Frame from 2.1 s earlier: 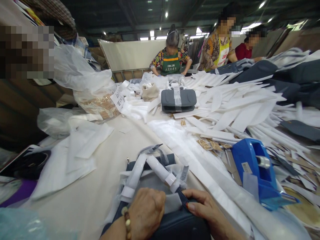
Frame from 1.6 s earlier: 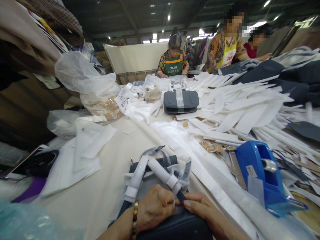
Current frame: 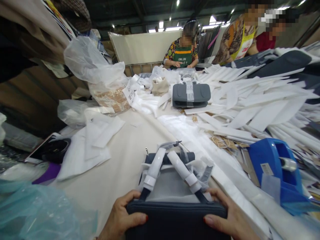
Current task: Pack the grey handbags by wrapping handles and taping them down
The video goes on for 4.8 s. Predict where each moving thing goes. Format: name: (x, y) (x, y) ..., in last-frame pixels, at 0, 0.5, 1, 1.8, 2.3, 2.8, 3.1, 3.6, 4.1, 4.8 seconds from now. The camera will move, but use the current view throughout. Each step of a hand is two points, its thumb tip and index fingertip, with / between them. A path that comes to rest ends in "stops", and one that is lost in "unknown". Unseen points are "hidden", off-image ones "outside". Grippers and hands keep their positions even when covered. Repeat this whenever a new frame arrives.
left hand: (146, 217)/(143, 207) (146, 211)/(139, 202) (150, 186)/(147, 190) (151, 179)/(148, 180) (169, 188)/(173, 182) (184, 183)/(185, 173) (182, 181)/(185, 173) (182, 181)/(184, 172) (182, 181)/(183, 171) (180, 185)/(185, 176)
right hand: (206, 217)/(202, 200) (200, 205)/(197, 199) (200, 207)/(198, 196) (201, 211)/(201, 203) (208, 215)/(203, 201) (209, 218)/(201, 202) (207, 180)/(202, 179) (190, 179)/(195, 187) (185, 177)/(188, 184) (192, 188)/(186, 185)

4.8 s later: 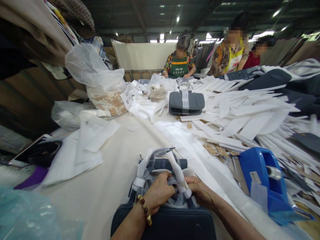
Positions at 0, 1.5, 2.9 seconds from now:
dark grey handbag with wrapped straps: (164, 207) (164, 201) (161, 194)
left hand: (172, 192)/(177, 182) (143, 194)/(140, 174) (146, 174)/(146, 163)
right hand: (184, 195)/(177, 192) (185, 202)/(185, 186) (172, 178)/(175, 190)

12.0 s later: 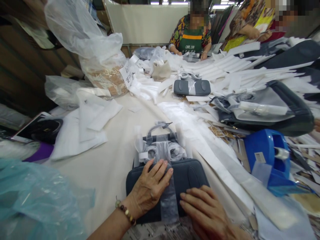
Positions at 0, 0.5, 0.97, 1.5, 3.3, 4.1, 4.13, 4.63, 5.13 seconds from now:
translucent plastic strip: (166, 177) (168, 176) (167, 178) (165, 179) (166, 176) (166, 170) (166, 170) (166, 169) (165, 172)
left hand: (166, 179)/(173, 171) (169, 188)/(173, 173) (172, 192)/(173, 172) (172, 191)/(173, 172) (172, 190)/(172, 173) (161, 196)/(172, 177) (161, 196)/(172, 177) (154, 198)/(168, 171) (155, 196)/(168, 171)
right hand: (191, 209)/(178, 200) (210, 232)/(199, 221) (199, 231)/(187, 223) outside/(179, 238) (169, 236)/outside (171, 193)/(164, 196) (171, 192)/(164, 196) (170, 189)/(165, 192) (170, 189)/(166, 194)

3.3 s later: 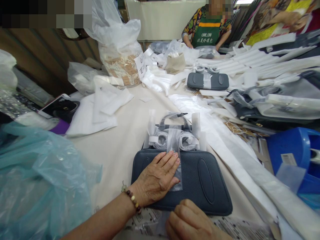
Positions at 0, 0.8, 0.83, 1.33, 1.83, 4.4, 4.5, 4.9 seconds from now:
dark grey handbag with wrapped straps: (179, 165) (178, 164) (178, 165) (177, 161) stops
translucent plastic strip: (174, 163) (174, 159) (174, 159) (174, 157) (174, 160) (176, 161) (173, 162) (173, 155)
left hand: (179, 179)/(181, 162) (167, 184)/(180, 166) (167, 183)/(180, 166) (160, 185)/(177, 159) (161, 182)/(177, 158) (168, 197)/(173, 182) (169, 198)/(173, 182) (169, 200)/(171, 183)
right hand: (175, 221)/(173, 232) (179, 181)/(170, 184) (179, 180)/(171, 184) (177, 177)/(172, 180) (178, 178)/(173, 182) unknown

